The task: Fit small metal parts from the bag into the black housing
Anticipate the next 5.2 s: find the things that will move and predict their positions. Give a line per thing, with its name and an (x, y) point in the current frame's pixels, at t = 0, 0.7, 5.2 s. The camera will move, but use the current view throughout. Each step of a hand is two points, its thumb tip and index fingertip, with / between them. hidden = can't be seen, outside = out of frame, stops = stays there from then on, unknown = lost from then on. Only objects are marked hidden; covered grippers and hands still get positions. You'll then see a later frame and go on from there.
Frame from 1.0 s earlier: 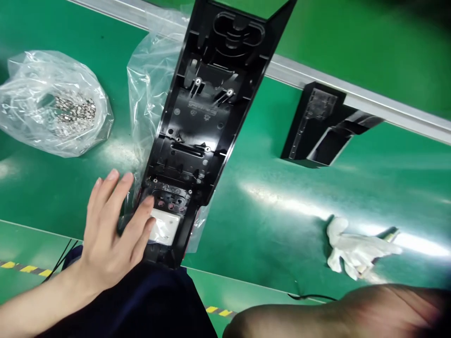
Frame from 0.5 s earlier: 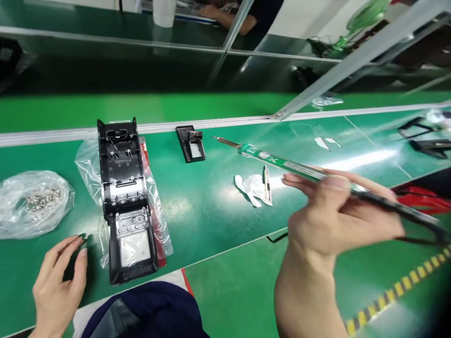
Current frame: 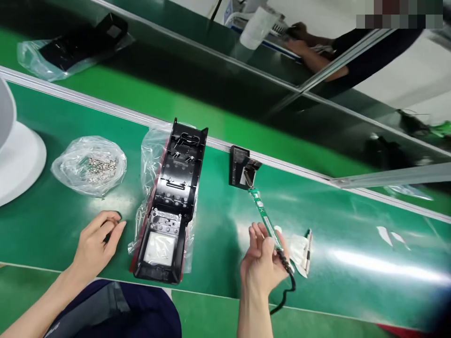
green soldering iron: (266, 222) (278, 225) (278, 225)
black plastic housing: (173, 195) (175, 190) (237, 95)
clear plastic sleeve: (151, 174) (152, 165) (238, 125)
left hand: (122, 221)/(118, 229) (160, 193)/(148, 174) unknown
right hand: (269, 233)/(271, 229) (202, 221)/(198, 204) unknown

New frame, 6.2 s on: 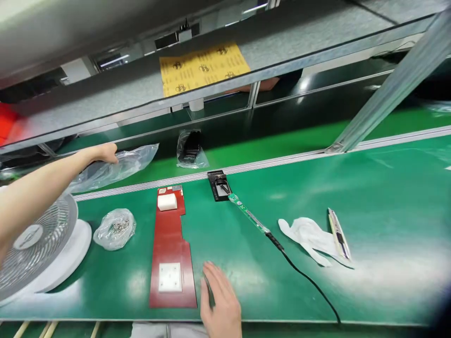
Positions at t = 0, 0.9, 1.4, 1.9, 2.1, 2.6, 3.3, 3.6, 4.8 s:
black plastic housing: hidden outside (176, 293) (181, 253) (176, 236) (171, 229) (167, 229) (163, 227) (163, 227)
clear plastic sleeve: hidden outside outside (155, 226) (155, 195) (159, 195) (160, 189) (157, 187) (157, 187)
right hand: (202, 279)/(198, 265) outside (167, 307)/(173, 268) unknown

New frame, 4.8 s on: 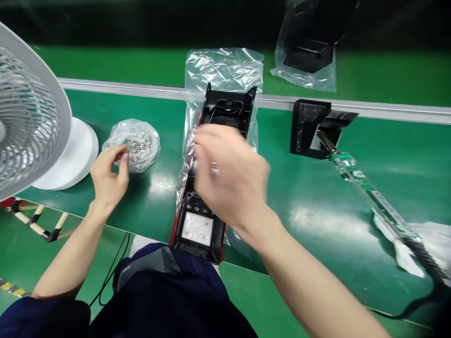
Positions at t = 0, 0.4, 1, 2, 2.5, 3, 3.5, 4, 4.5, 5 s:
small metal insert: hidden hidden hidden (271, 263) (228, 221) (214, 197) (215, 200) stops
small metal insert: hidden hidden hidden hidden hidden hidden hidden hidden (176, 241) (187, 197)
left hand: (130, 156)/(132, 147) (134, 150)/(133, 147) (131, 143)/(130, 145) (175, 215)/(167, 203) (159, 205)/(158, 199) (156, 213)/(160, 203) (159, 213)/(162, 207) (170, 221)/(170, 238) (177, 239)/(166, 263) (154, 210)/(161, 206)

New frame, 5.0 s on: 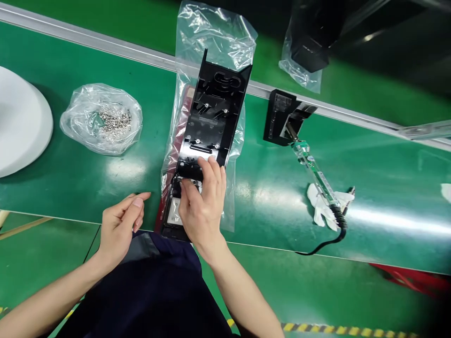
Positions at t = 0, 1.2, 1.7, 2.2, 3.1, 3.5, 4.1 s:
left hand: (142, 198)/(148, 191) (144, 197)/(153, 187) (139, 190)/(150, 180) (135, 181)/(147, 174) (132, 186)/(142, 179) stops
right hand: (193, 181)/(184, 181) (191, 186)/(180, 177) (227, 199)/(219, 195) (197, 187)/(185, 176) (207, 191)/(187, 177) (194, 188)/(180, 175) (251, 208)/(244, 199)

